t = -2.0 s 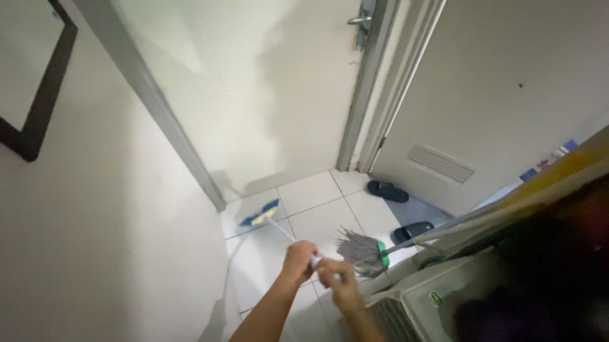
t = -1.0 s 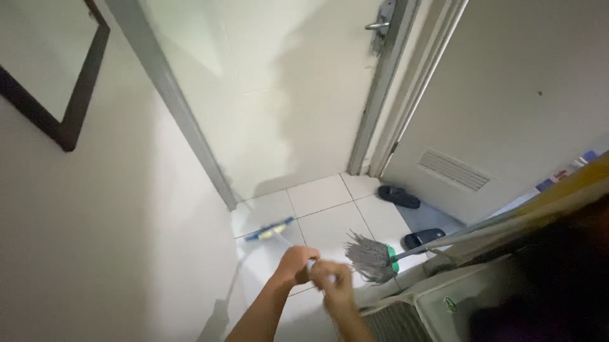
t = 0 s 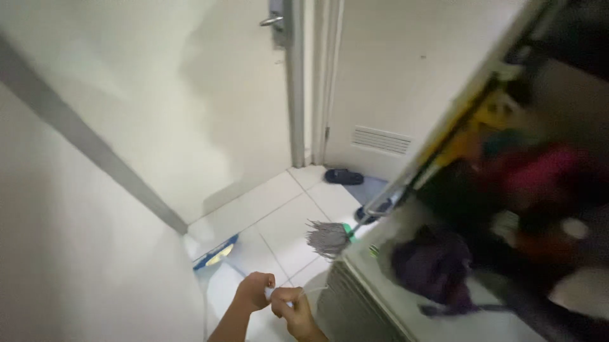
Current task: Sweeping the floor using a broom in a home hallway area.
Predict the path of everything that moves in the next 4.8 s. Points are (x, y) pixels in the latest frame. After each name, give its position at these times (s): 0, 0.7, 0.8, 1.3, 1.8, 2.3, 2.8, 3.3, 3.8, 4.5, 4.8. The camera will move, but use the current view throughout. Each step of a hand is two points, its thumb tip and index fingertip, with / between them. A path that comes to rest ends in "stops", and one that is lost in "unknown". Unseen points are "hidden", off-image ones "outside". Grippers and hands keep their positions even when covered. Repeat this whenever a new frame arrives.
broom with blue bristles and pale handle: (243, 274) (273, 321) (279, 341) outside outside outside outside outside outside outside outside
left hand: (273, 295)/(272, 286) (336, 333)/(335, 325) outside outside outside outside outside outside outside outside outside
right hand: (274, 301)/(279, 312) outside outside outside outside outside outside outside outside outside outside

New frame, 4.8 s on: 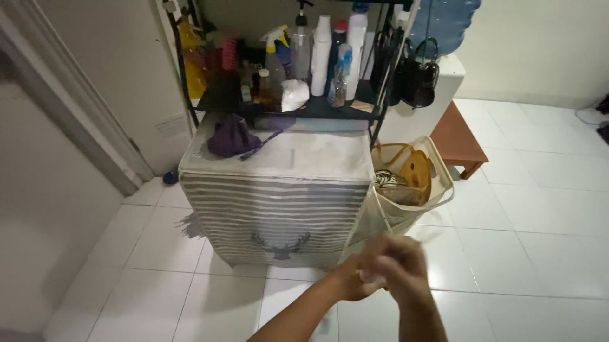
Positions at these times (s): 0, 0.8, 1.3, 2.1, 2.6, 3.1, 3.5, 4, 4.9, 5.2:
broom with blue bristles and pale handle: (364, 278) (245, 308) (358, 303) (329, 275) (331, 284) (308, 247) (426, 213) (447, 178) (491, 91) (493, 113)
left hand: (386, 285)/(388, 272) (289, 311)/(290, 314) (370, 286)/(376, 265) (381, 275)/(385, 274) (347, 275)/(353, 256) (343, 249)/(344, 250) (436, 229)/(435, 221) (472, 195)/(487, 195) (508, 117)/(504, 123) (496, 138)/(497, 142)
right hand: (391, 256)/(385, 263) (330, 287)/(323, 297) (347, 255)/(343, 258) (433, 248)/(418, 258) (351, 259)/(348, 263) (387, 213)/(377, 223) (444, 177)/(438, 187) (475, 149)/(472, 152) (536, 71)/(525, 85) (535, 90)/(531, 98)

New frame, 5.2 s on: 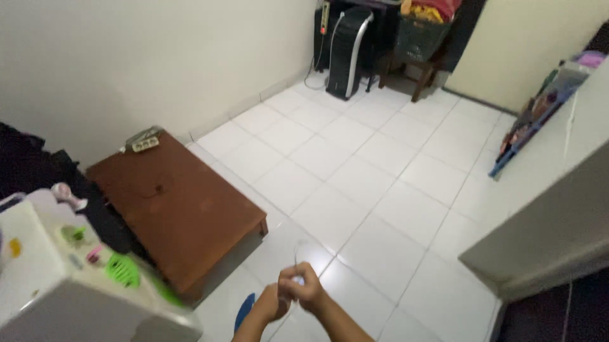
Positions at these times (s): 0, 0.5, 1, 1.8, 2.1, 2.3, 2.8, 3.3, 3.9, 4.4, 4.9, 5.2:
broom with blue bristles and pale handle: (262, 304) (335, 210) (454, 194) (558, 216) (567, 221) (548, 246) (582, 296) (539, 253) (598, 302) (553, 317) outside outside
left hand: (287, 297)/(292, 299) (348, 230)/(344, 229) (449, 220)/(453, 210) (571, 257)/(591, 263) (565, 266)/(561, 266) (545, 292)/(545, 295) (584, 330)/(598, 341) (529, 297)/(536, 297) (595, 341)/outside outside outside outside
right hand: (281, 284)/(285, 294) (352, 210)/(352, 216) (462, 199)/(460, 203) outside/(606, 195) (601, 236)/(589, 237) (570, 261)/(579, 269) outside (565, 256)/(565, 264) outside outside outside outside

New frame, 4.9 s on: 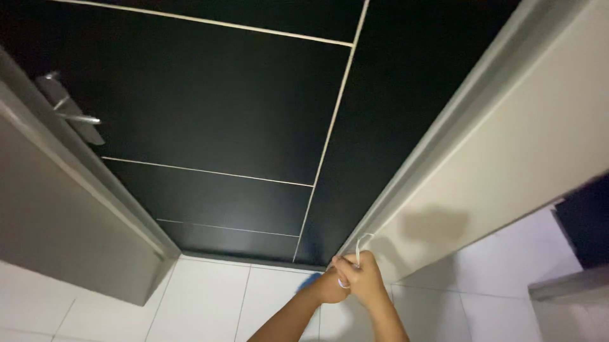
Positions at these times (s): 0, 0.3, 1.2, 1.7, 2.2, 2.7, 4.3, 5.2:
broom with blue bristles and pale handle: (324, 282) (347, 308) (154, 334) outside (162, 321) (239, 329) (234, 324) (255, 316)
left hand: (359, 280)/(364, 275) (365, 301)/(370, 290) (229, 305)/(235, 301) (273, 319)/(292, 321) (239, 314)/(246, 307) (259, 341)/(259, 333) outside (273, 310)/(275, 308)
right hand: (336, 258)/(345, 278) (320, 268)/(325, 274) (209, 293)/(214, 311) (218, 322)/(222, 330) (224, 315)/(219, 327) (235, 324)/(244, 316) (199, 326)/(207, 329) (228, 312)/(228, 314)

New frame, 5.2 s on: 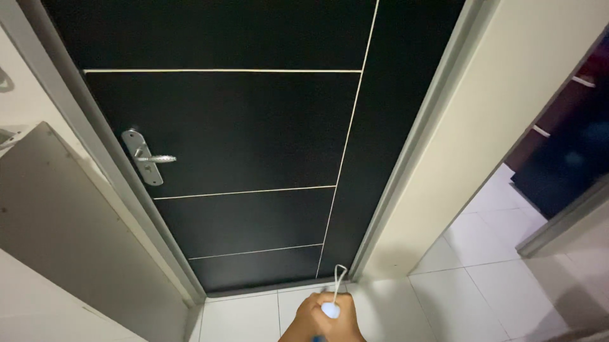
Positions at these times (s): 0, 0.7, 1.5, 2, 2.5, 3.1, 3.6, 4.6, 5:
broom with blue bristles and pale handle: (328, 312) (270, 313) (357, 315) (331, 328) (367, 321) (346, 331) (378, 323) (359, 308) (331, 292)
left hand: (335, 308)/(334, 308) (308, 318)/(304, 317) (368, 315)/(364, 307) unknown
right hand: (315, 305)/(316, 307) (328, 302)/(329, 306) (339, 313)/(346, 313) (340, 312)/(344, 312) (337, 331)/(348, 338) (363, 315)/(373, 324) (358, 328)/(367, 335) (346, 307)/(345, 307) (374, 307)/(381, 309)

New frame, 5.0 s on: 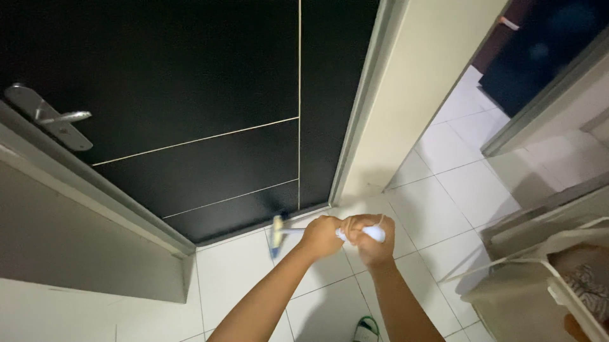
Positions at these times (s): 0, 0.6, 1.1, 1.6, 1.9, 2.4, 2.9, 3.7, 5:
broom with blue bristles and pale handle: (303, 231) (326, 233) (350, 245) (277, 252) (346, 237) (302, 253) (312, 268) (294, 272) (393, 313)
left hand: (345, 236)/(343, 235) (339, 238)/(339, 232) (348, 248)/(341, 240) (312, 250)/(310, 249) (355, 241)/(353, 237) (345, 249)/(341, 245) (351, 264)/(346, 259) (340, 263)/(336, 259) (416, 303)/(409, 300)
right hand: (346, 239)/(352, 239) (326, 228)/(327, 231) (332, 245)/(341, 247) (313, 243)/(316, 250) (336, 239)/(337, 240) (361, 234)/(368, 243) (352, 250)/(356, 257) (376, 249)/(377, 250) (453, 291)/(457, 305)

